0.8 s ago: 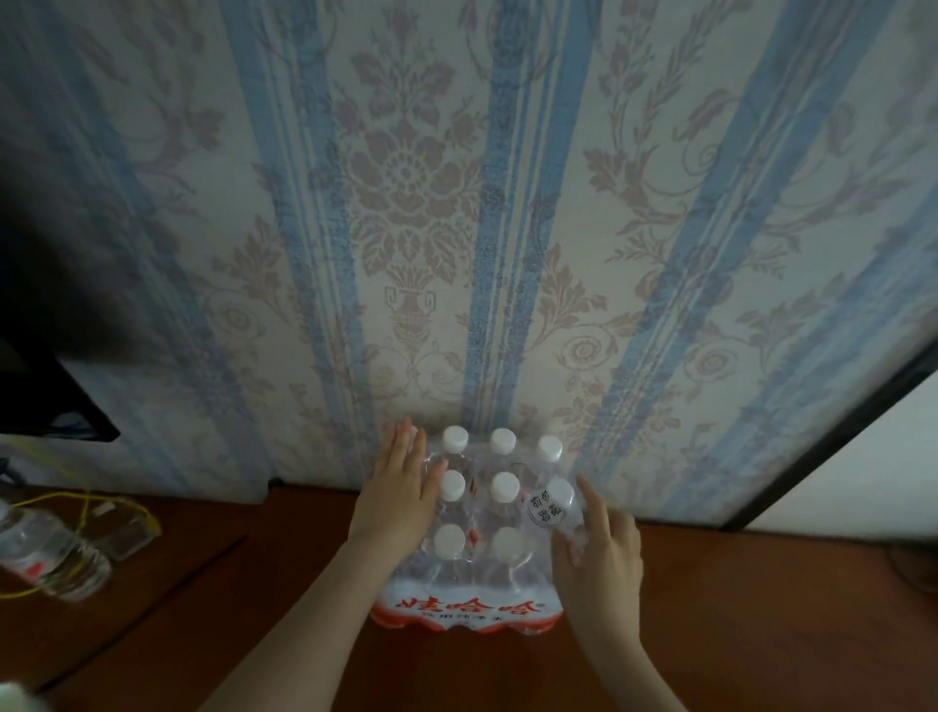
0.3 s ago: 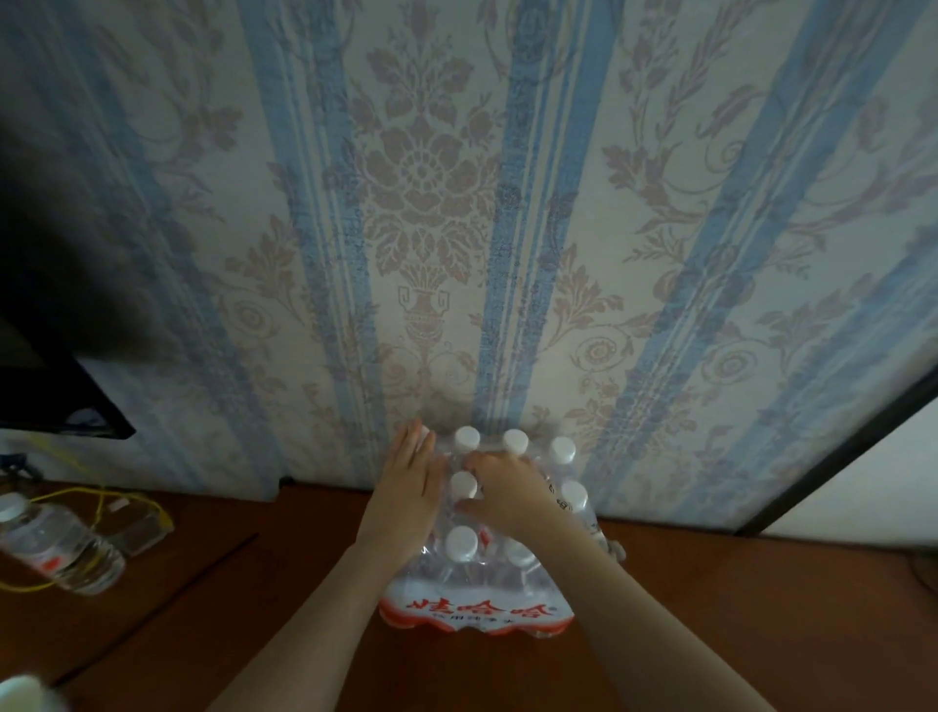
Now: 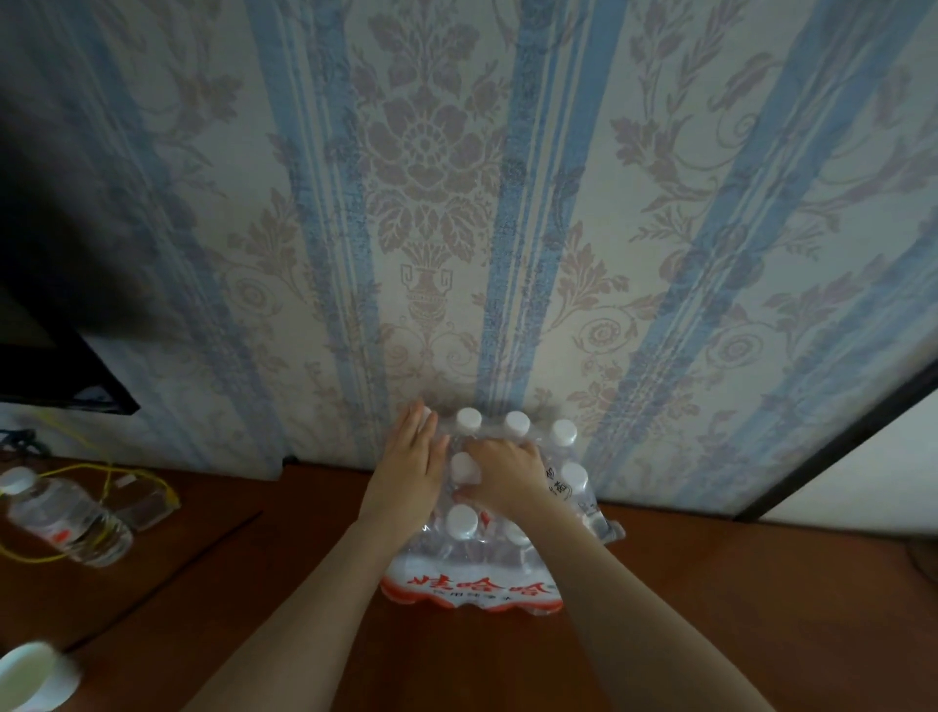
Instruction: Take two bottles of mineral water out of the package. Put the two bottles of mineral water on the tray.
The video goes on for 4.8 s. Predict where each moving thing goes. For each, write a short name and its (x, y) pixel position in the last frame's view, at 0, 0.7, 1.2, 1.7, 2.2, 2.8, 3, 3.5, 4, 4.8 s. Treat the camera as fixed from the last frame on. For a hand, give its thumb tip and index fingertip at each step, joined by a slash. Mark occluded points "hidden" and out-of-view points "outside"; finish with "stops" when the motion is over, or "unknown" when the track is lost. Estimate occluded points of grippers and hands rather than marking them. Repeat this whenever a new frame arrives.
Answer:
clear water bottle with white cap: (466, 486) (478, 441) (519, 413) (468, 416) (421, 407) (421, 413) (440, 400) (653, 442) outside hidden
clear water bottle with white cap: (514, 485) (514, 485) (514, 485) (514, 485) (508, 485) (513, 431) (561, 385) (794, 492) outside hidden
left hand: (446, 436)/(436, 403) (427, 497)/(421, 443) (461, 359)/(490, 373) (512, 377)/(489, 337) (446, 348)/(414, 316) (459, 356)/(432, 316) (482, 347)/(462, 315) (747, 416)/(702, 351) outside unknown
right hand: (449, 491)/(459, 458) (478, 416)/(482, 394) (529, 318)/(527, 312) (471, 339)/(477, 320) (497, 498)/(510, 462) (540, 371)/(541, 368) (587, 289)/(571, 297) (776, 356)/(777, 354) outside unknown

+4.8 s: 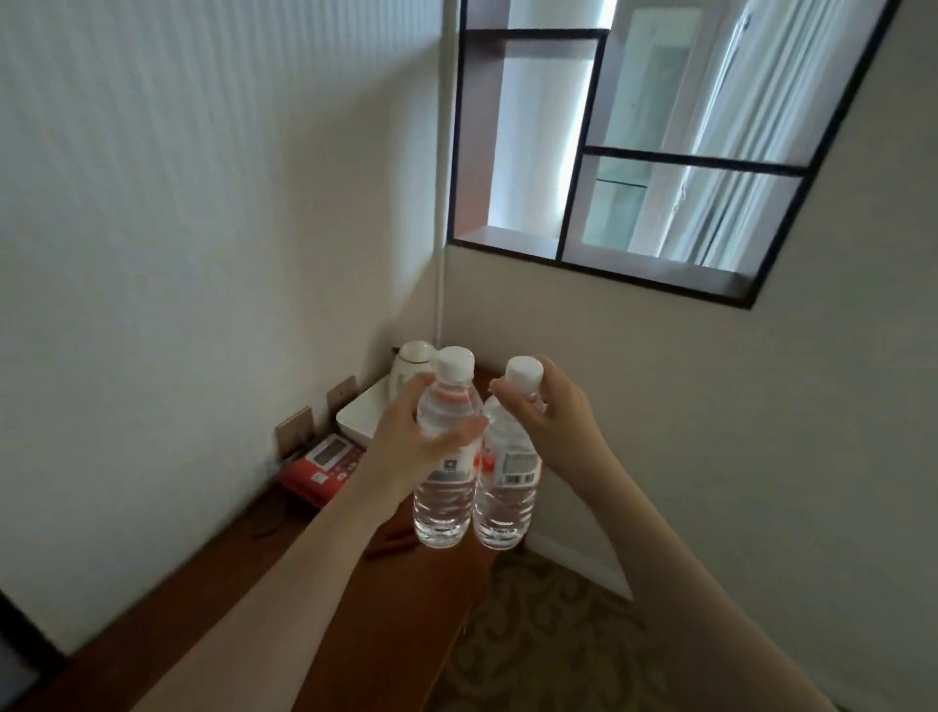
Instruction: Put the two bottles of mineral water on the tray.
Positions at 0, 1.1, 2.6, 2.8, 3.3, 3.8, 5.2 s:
clear water bottle with white cap: (447, 452) (518, 387) (477, 422) (481, 415) (478, 418) (463, 377) (366, 383)
clear water bottle with white cap: (509, 458) (567, 353) (496, 398) (500, 391) (496, 396) (481, 357) (385, 362)
left hand: (487, 424)/(464, 383) (530, 373)/(510, 355) (488, 413)/(465, 407) (492, 402)/(439, 393) (468, 403)/(454, 400) (453, 351)/(439, 354) (362, 363)/(350, 357)
right hand: (493, 385)/(506, 382) (539, 338)/(542, 331) (484, 403)/(479, 391) (491, 395)/(472, 381) (483, 388)/(477, 386) (457, 346)/(460, 339) (372, 360)/(357, 355)

